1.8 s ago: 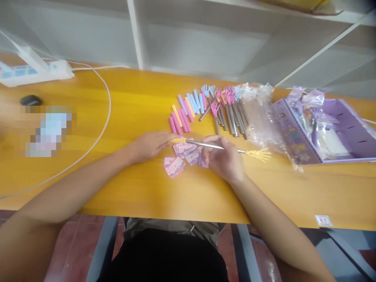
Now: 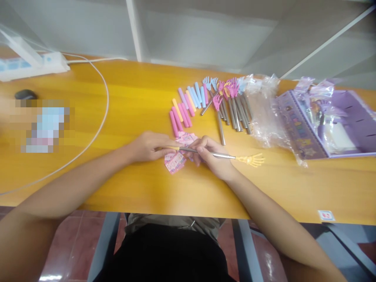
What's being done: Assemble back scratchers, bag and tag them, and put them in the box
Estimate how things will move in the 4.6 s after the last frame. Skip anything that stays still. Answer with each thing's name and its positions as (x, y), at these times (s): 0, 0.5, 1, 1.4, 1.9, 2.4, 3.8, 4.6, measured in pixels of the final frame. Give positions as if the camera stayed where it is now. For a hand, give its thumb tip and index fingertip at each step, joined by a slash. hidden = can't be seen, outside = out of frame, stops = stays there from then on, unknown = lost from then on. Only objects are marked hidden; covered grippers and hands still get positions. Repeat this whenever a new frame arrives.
yellow handle sleeve: (173, 148) (176, 148) (174, 144) (174, 144) (174, 144) (176, 152) (175, 151) (177, 156)
telescopic metal rod with yellow claw: (222, 155) (224, 151) (219, 144) (219, 144) (218, 145) (212, 155) (201, 153) (195, 158)
left hand: (174, 153)/(180, 147) (176, 152)/(182, 145) (174, 149)/(181, 141) (174, 149)/(180, 141) (174, 149)/(180, 141) (179, 156)/(183, 151) (176, 155)/(180, 149) (179, 160)/(183, 154)
right hand: (199, 147)/(200, 155) (205, 142)/(201, 148) (222, 131)/(218, 143) (219, 133)/(217, 144) (217, 136)/(216, 144) (206, 142)/(211, 153) (213, 138)/(207, 148) (200, 143)/(192, 151)

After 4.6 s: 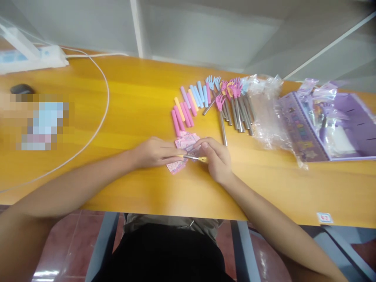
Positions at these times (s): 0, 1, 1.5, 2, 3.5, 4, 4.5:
yellow handle sleeve: (179, 156) (172, 143) hidden hidden (124, 103) (123, 102) (133, 109)
telescopic metal rod with yellow claw: (197, 158) (198, 144) (194, 148) (191, 133) (223, 114) (230, 113) (217, 113)
left hand: (181, 160)/(185, 154) (179, 148)/(179, 142) (178, 146)/(176, 144) (165, 128)/(164, 128) (128, 102)/(127, 104) (126, 102)/(127, 103) (135, 110)/(135, 111)
right hand: (203, 144)/(195, 151) (199, 147)/(197, 142) (192, 152)/(190, 146) (215, 134)/(207, 132) (304, 130)/(304, 118) (313, 134)/(311, 119) (286, 121)/(275, 114)

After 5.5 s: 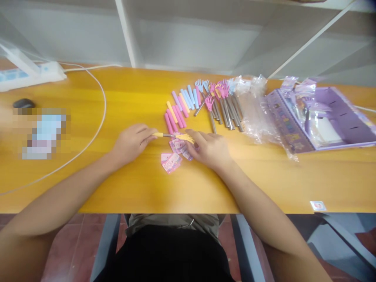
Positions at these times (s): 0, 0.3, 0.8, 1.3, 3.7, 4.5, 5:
yellow handle sleeve: (157, 135) (158, 136) (157, 137) (147, 121) (119, 107) (134, 115) (146, 124)
telescopic metal rod with yellow claw: (178, 137) (179, 139) (180, 141) (183, 124) (213, 111) (194, 115) (187, 124)
left hand: (155, 137)/(157, 135) (156, 138)/(158, 136) (156, 140)/(160, 136) (141, 121)/(144, 121) (120, 107)/(120, 106) (134, 117)/(137, 116) (147, 124)/(148, 125)
right hand: (187, 140)/(187, 132) (186, 144)/(186, 137) (185, 144)/(183, 138) (207, 127)/(201, 124) (285, 122)/(283, 114) unknown

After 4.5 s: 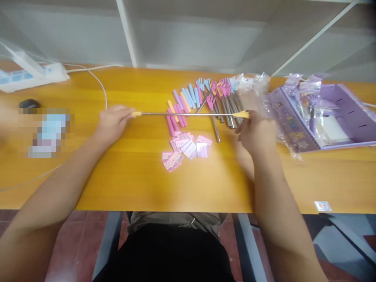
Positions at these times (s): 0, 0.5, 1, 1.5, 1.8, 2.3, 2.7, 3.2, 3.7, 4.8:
yellow handle sleeve: (135, 114) (148, 124) (160, 133) (158, 132) (158, 134) (128, 108) (116, 103) (119, 106) (126, 109) (159, 135)
telescopic metal rod with yellow claw: (195, 114) (188, 123) (179, 133) (177, 134) (177, 136) (191, 109) (207, 107) (207, 107) (215, 110) (181, 133)
left hand: (136, 116)/(138, 116) (148, 123)/(149, 124) (159, 133)/(161, 132) (157, 134)/(158, 133) (158, 136)/(159, 135) (131, 109)/(130, 110) (118, 104)/(116, 105) (124, 105)/(121, 107) (128, 109)/(128, 109) (159, 138)/(157, 140)

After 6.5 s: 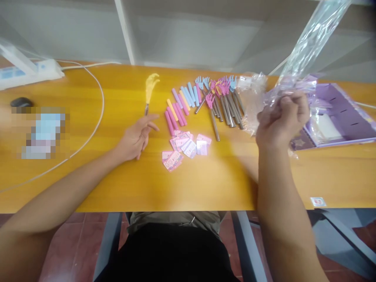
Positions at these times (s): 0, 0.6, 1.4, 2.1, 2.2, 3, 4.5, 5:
yellow handle sleeve: (149, 127) (163, 141) hidden hidden hidden hidden (169, 137) (163, 144)
telescopic metal rod with yellow claw: (149, 92) (171, 115) (168, 129) (167, 140) (167, 141) (170, 136) (132, 126) (121, 133)
clear plastic bag: (308, 51) (164, 113) (115, 102) (117, 111) (118, 113) (123, 119) (103, 121) (93, 125)
left hand: (152, 128)/(154, 117) (174, 163)/(175, 160) (149, 132)/(150, 140) (146, 124)/(145, 133) (145, 124)/(144, 132) (148, 125)/(147, 132) (150, 128)/(152, 131) (168, 150)/(158, 159)
right hand: (281, 97)/(275, 98) (177, 152)/(177, 145) (203, 144)/(196, 147) (183, 148)/(180, 145) (184, 147)/(181, 143) (187, 143)/(186, 141) (183, 144)/(185, 144) (179, 154)/(183, 152)

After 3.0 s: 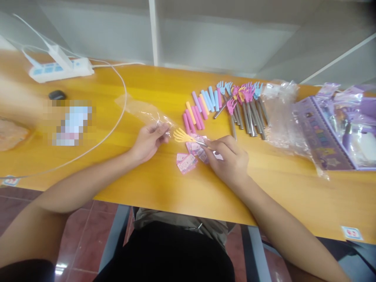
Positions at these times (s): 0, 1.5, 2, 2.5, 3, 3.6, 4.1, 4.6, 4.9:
yellow handle sleeve: hidden (188, 138) (181, 145) (170, 163) (160, 161) (177, 148) (178, 146) (178, 143) (178, 142)
telescopic metal rod with yellow claw: (187, 138) (153, 124) (142, 129) (128, 143) (126, 142) (168, 118) (157, 115) (157, 116) (156, 112)
clear plastic bag: (147, 116) (129, 116) (119, 119) (135, 146) (138, 148) (170, 131) (162, 124) stops
left hand: (170, 124)/(166, 132) (172, 127)/(172, 131) (185, 151)/(173, 159) (183, 172)/(179, 177) (185, 180)/(186, 182) (187, 151)/(183, 154) (187, 164)/(186, 153) (185, 160)/(184, 145) (185, 159)/(184, 145)
right hand: (205, 147)/(204, 144) (202, 147)/(204, 147) (197, 157)/(200, 155) (182, 173)/(185, 169) (185, 173)/(175, 168) (185, 174)/(183, 173) (191, 157)/(190, 156) (191, 160)/(191, 156) (192, 154)/(192, 156)

